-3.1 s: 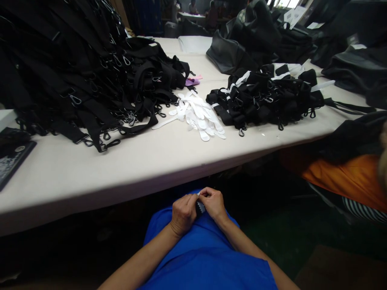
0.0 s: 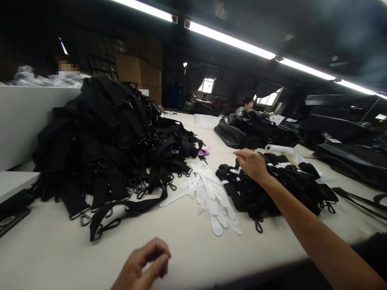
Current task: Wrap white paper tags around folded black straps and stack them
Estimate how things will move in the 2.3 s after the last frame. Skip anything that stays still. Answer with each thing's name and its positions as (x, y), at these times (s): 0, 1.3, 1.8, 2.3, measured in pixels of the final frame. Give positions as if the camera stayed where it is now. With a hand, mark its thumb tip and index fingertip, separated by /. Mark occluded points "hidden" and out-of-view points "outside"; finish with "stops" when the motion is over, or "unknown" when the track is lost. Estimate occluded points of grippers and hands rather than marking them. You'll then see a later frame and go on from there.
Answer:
long black strap: hidden (156, 186) (157, 215) (168, 208)
right hand: (238, 157)/(234, 155) (154, 203)/(158, 209) unknown

